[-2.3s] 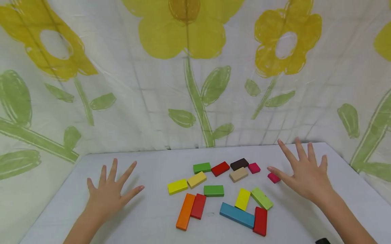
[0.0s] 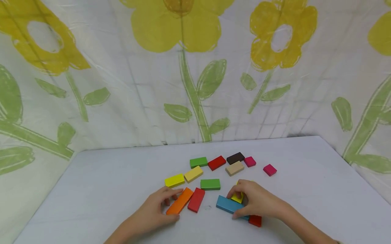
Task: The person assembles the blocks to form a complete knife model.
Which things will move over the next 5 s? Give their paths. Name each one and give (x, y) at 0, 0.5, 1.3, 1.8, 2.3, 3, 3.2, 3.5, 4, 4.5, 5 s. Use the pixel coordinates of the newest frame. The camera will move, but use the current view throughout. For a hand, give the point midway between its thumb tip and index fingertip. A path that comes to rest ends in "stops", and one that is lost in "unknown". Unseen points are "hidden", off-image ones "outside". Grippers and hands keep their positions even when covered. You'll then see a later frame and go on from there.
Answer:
long orange block: (180, 203) (176, 200) (176, 217) (176, 204) (176, 199) (173, 200) stops
long blue block: (233, 207) (231, 209) (231, 210) (229, 209) (218, 203) (205, 196) stops
bright yellow block: (238, 195) (238, 195) (238, 195) (238, 195) (229, 195) (241, 188) (241, 192) stops
red block: (196, 200) (196, 200) (196, 200) (200, 192) (203, 190) (200, 185) stops
green block: (210, 184) (210, 184) (210, 184) (211, 181) (213, 179) (210, 173) stops
left hand: (181, 204) (176, 203) (175, 218) (177, 206) (177, 201) (168, 201) stops
right hand: (228, 207) (226, 210) (224, 211) (225, 210) (214, 205) (202, 198) (200, 197) (199, 197) stops

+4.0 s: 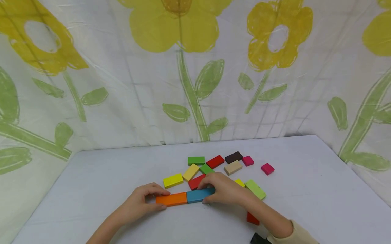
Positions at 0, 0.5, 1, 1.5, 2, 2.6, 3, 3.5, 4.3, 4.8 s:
bright yellow block: (173, 180) (173, 180) (173, 180) (173, 180) (173, 180) (173, 180) (173, 179) (180, 172) (204, 186) (219, 201)
right hand: (197, 198) (197, 198) (196, 197) (186, 182) (172, 175) (169, 181) (169, 180) (176, 173) (200, 185) (215, 201)

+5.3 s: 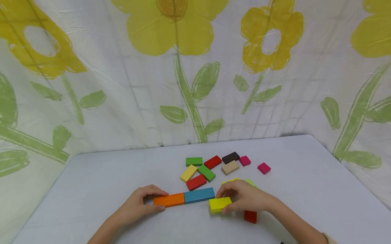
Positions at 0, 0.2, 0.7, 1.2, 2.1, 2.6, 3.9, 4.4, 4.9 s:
bright yellow block: (221, 205) (222, 199) (226, 189) (224, 190) (223, 191) (221, 193) (218, 196) stops
red block: (250, 216) (250, 216) (250, 216) (250, 216) (250, 216) (250, 216) (250, 216) (251, 211) (248, 205)
right hand: (217, 205) (218, 199) (221, 189) (219, 191) (218, 191) (216, 194) (241, 199) (246, 208) (245, 203)

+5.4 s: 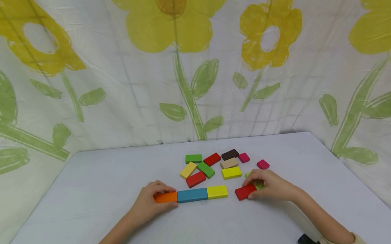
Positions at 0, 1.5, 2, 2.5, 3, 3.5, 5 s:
red block: (246, 192) (239, 188) stops
right hand: (243, 192) (236, 188) (235, 188) (235, 187) (235, 187) (244, 176) (251, 182)

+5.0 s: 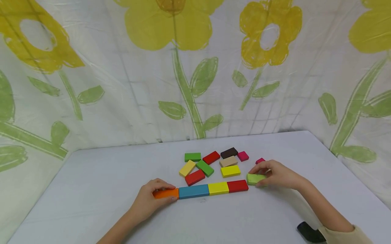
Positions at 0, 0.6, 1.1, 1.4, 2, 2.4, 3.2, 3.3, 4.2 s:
right hand: (250, 181) (249, 184) (248, 185) (248, 185) (241, 168) (233, 159) (228, 171) (228, 172) (223, 171)

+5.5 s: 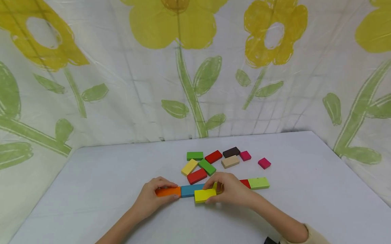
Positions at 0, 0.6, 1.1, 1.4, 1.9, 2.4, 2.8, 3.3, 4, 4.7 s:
right hand: (203, 195) (200, 201) (200, 202) (200, 201) (200, 200) (200, 200) (199, 200) (199, 199) (205, 175) (193, 176)

